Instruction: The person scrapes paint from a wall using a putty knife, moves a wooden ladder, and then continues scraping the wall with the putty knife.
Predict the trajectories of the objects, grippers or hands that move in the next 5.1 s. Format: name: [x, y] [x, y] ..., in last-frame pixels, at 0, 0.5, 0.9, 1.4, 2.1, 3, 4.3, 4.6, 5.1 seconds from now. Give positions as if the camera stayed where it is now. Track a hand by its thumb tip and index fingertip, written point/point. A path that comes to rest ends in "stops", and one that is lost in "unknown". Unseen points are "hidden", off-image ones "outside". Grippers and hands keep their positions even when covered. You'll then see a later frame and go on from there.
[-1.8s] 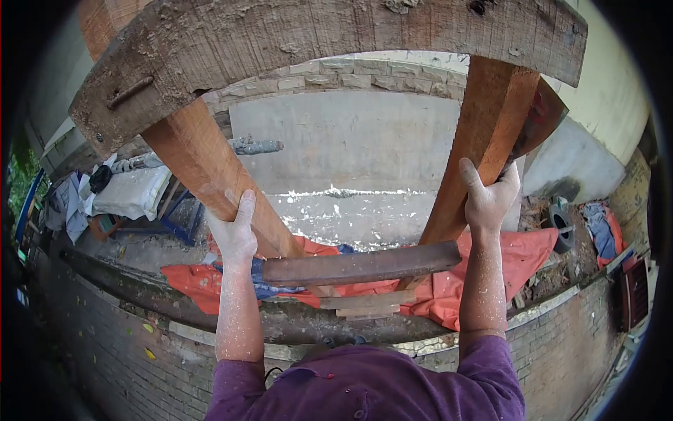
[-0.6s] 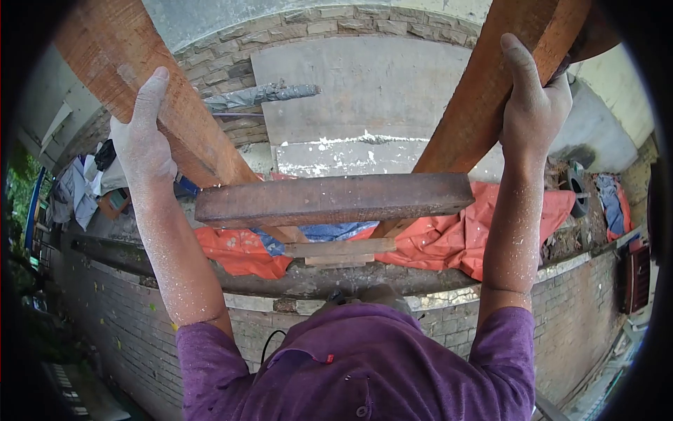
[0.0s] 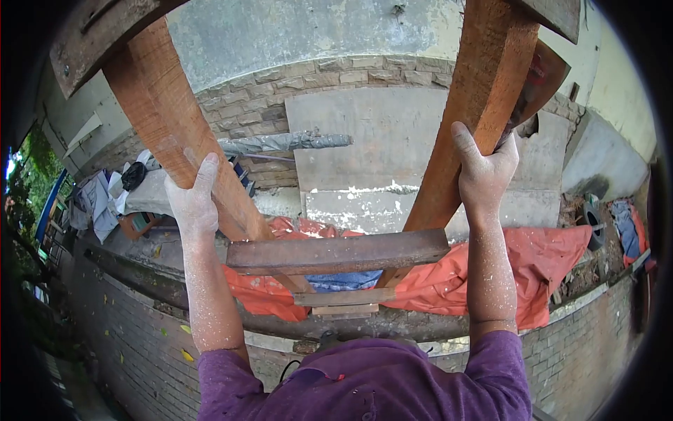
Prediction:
wooden ladder: [336, 226] [299, 224] [276, 205] [278, 194] [306, 195] [301, 117] [317, 104] [319, 104] [315, 110]
putty knife with dark red handle: [528, 103] [397, 128] [338, 119] [318, 74] [370, 62] [343, 57] [361, 71] [361, 73] [396, 100]
left hand: [211, 156]/[196, 141] [217, 179]/[210, 170] [203, 162]/[200, 156] [196, 128]/[198, 129] [227, 105]/[227, 108] [247, 91]/[247, 96] [283, 91]/[282, 96] [284, 91]/[281, 94] [338, 136]/[330, 122]
right hand: [455, 122]/[476, 110] [344, 152]/[368, 140] [301, 143]/[323, 136] [284, 96]/[310, 86] [335, 81]/[360, 74] [321, 69]/[334, 65] [344, 79]/[355, 79] [347, 77]/[358, 84] [388, 99]/[389, 112]

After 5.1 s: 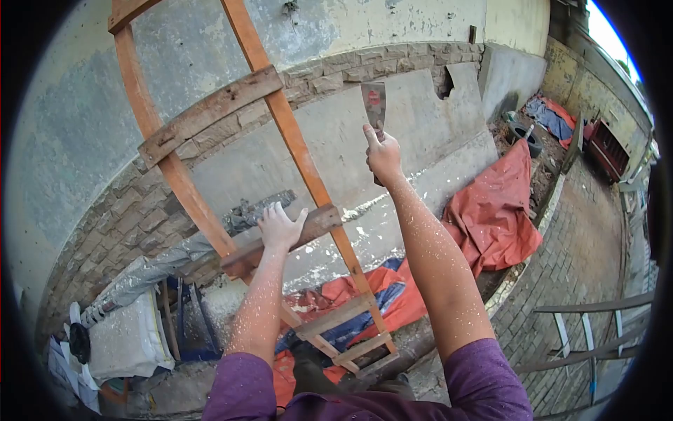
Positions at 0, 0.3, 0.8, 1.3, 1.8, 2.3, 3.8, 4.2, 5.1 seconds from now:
wooden ladder: [247, 184] [255, 208] [254, 192] [273, 96] [312, 2] stops
putty knife with dark red handle: [376, 124] [451, 162] [447, 141] [394, 66] [384, 59] [384, 57] [345, 27] [344, 16] [343, 24]
left hand: [302, 208]/[278, 193] [311, 213]/[294, 222] [310, 215]/[295, 211] [304, 216]/[300, 222] [305, 215]/[293, 223] [317, 201]/[301, 211] [310, 36]/[298, 27] [310, 35]/[299, 26] [312, 30]/[304, 18]
right hand: [365, 127]/[371, 146] [446, 171]/[449, 181] [446, 153]/[449, 158] [395, 73]/[400, 72] [384, 64]/[385, 66] [387, 61]/[386, 63] [345, 36]/[345, 27] [347, 28]/[347, 20] [345, 33]/[343, 26]

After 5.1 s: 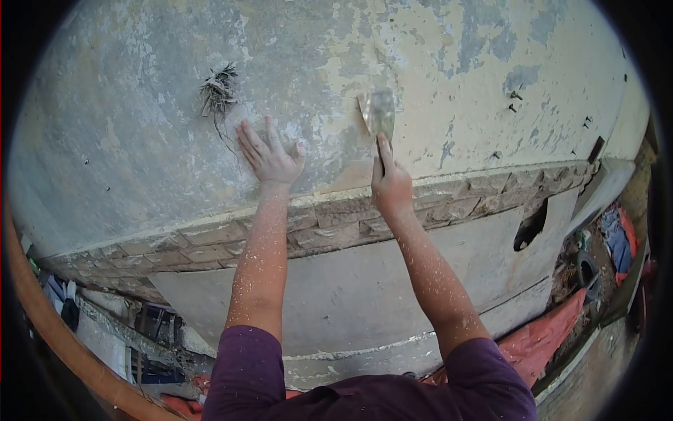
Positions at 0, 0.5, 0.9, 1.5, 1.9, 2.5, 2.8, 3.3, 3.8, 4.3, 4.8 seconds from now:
putty knife with dark red handle: [381, 129] [356, 144] [358, 137] [357, 102] [385, 83] [350, 123] [353, 171] [336, 171] [342, 197] [353, 204] [366, 200]
right hand: [378, 160]/[382, 135] [359, 177]/[360, 151] [356, 165]/[357, 138] [353, 138]/[358, 109] [380, 124]/[387, 95] [351, 157]/[352, 129] [351, 191]/[354, 165] [335, 203]/[336, 178] [339, 224]/[343, 200] [351, 231]/[355, 211] [359, 226]/[367, 206]

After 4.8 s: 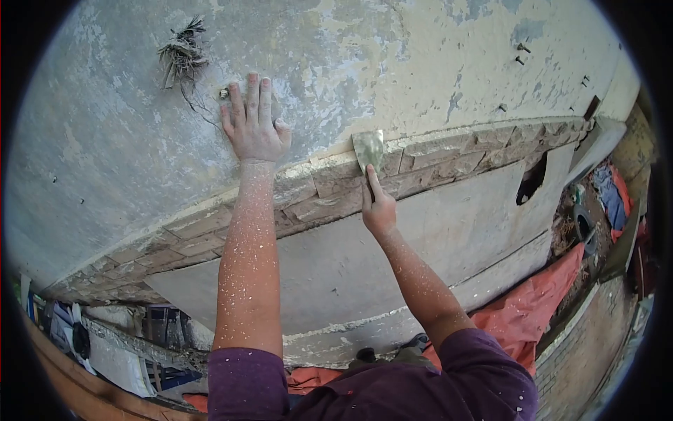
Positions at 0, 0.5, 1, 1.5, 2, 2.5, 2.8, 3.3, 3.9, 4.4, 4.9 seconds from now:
putty knife with dark red handle: [370, 161] [374, 156] [375, 149] [413, 135] [373, 145] [410, 120] [403, 116] [373, 140] [408, 140] [419, 139] [426, 131]
left hand: [275, 125]/[266, 79] [273, 120]/[265, 76] [273, 119]/[264, 76] [272, 121]/[264, 76] [300, 118]/[292, 80] [328, 125]/[336, 95] [325, 125]/[340, 95] [323, 124]/[340, 93] stops
right hand: [365, 191]/[372, 168] [362, 184]/[374, 160] [354, 165]/[368, 154] [393, 144]/[398, 138] [356, 159]/[379, 139] [390, 122]/[416, 109] [379, 127]/[405, 110] [361, 154]/[381, 131] [396, 150]/[410, 138] [402, 154]/[419, 137] [432, 132]/[449, 136]

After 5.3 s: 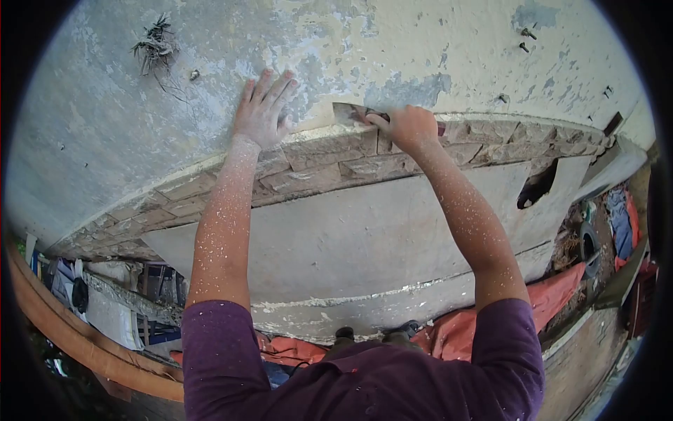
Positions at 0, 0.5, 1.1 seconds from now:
right hand: [379, 119]/[401, 119] [377, 117]/[403, 122] [360, 118]/[388, 119]

